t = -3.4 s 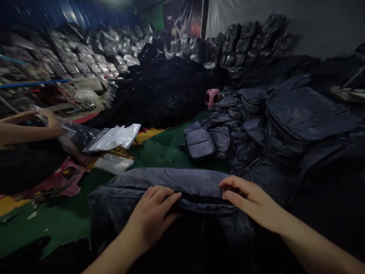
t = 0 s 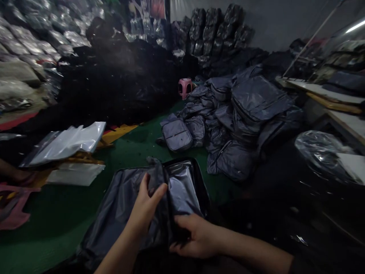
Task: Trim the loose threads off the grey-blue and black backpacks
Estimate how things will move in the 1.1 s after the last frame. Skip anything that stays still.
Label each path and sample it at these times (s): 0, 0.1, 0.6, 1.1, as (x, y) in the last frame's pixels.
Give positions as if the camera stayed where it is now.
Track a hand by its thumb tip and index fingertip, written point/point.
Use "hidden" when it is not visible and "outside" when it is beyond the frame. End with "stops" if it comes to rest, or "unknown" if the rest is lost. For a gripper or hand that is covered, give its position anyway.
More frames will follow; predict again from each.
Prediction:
black backpack with grey-blue lining: (151, 209) (151, 209) (141, 207) (155, 207)
left hand: (162, 185)/(155, 173) (168, 201)/(166, 193) unknown
right hand: (175, 260)/(167, 240) (170, 273)/(161, 250) (199, 184)/(195, 192) (201, 193)/(197, 188)

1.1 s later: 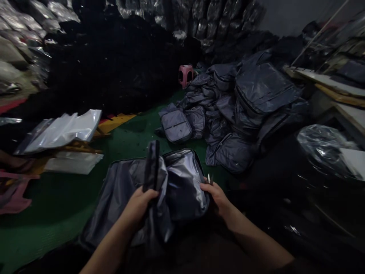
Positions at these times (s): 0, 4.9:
black backpack with grey-blue lining: (151, 199) (129, 200)
left hand: (156, 192)/(155, 190) (73, 217)/(79, 214)
right hand: (200, 186)/(196, 180) (174, 177)/(172, 180)

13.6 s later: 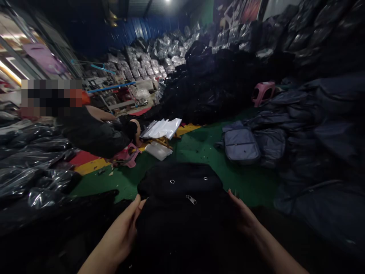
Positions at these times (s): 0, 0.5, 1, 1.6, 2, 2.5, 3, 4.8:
black backpack with grey-blue lining: (184, 217) (187, 215) (187, 211) (188, 213) (188, 212) (188, 212) (224, 211) (250, 206)
left hand: (145, 201)/(151, 201) (162, 218)/(162, 221) (166, 213)/(161, 205) (167, 208)/(164, 206) (165, 200)/(164, 205) (160, 198)/(159, 207) (204, 188)/(194, 208) (285, 155)/(270, 183)
right hand: (226, 191)/(218, 194) (230, 194)/(225, 198) (232, 204)/(230, 205) (231, 201)/(228, 203) (232, 202)/(231, 207) (236, 202)/(233, 209) (263, 210)/(266, 194) (327, 213)/(315, 185)

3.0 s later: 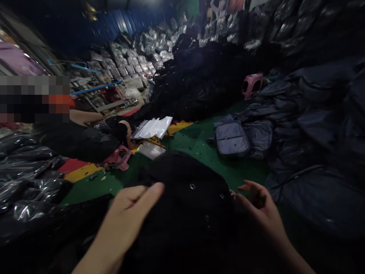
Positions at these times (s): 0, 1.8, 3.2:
black backpack with grey-blue lining: (182, 213) (199, 209) (252, 246)
left hand: (162, 192)/(153, 214) (214, 158)/(207, 187) (187, 126)/(203, 136)
right hand: (234, 204)/(239, 188) (273, 207)/(267, 180) unknown

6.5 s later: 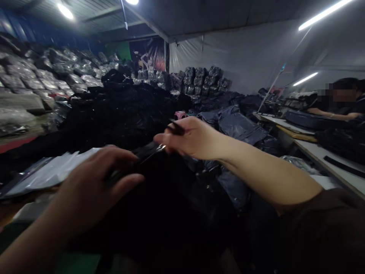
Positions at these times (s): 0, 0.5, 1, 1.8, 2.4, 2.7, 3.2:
black backpack with grey-blue lining: (160, 209) (139, 230) (135, 239) (140, 236) (122, 232) (117, 226) (119, 224)
small black thread snips: (176, 128) (175, 183) (181, 190) (188, 199) (162, 205) (151, 203) (152, 227)
right hand: (167, 131)/(180, 142) (164, 191)/(175, 200) (142, 267)/(124, 256) (187, 202)/(187, 198) (159, 209)/(157, 201) (152, 204)/(150, 202) (150, 229)/(147, 221)

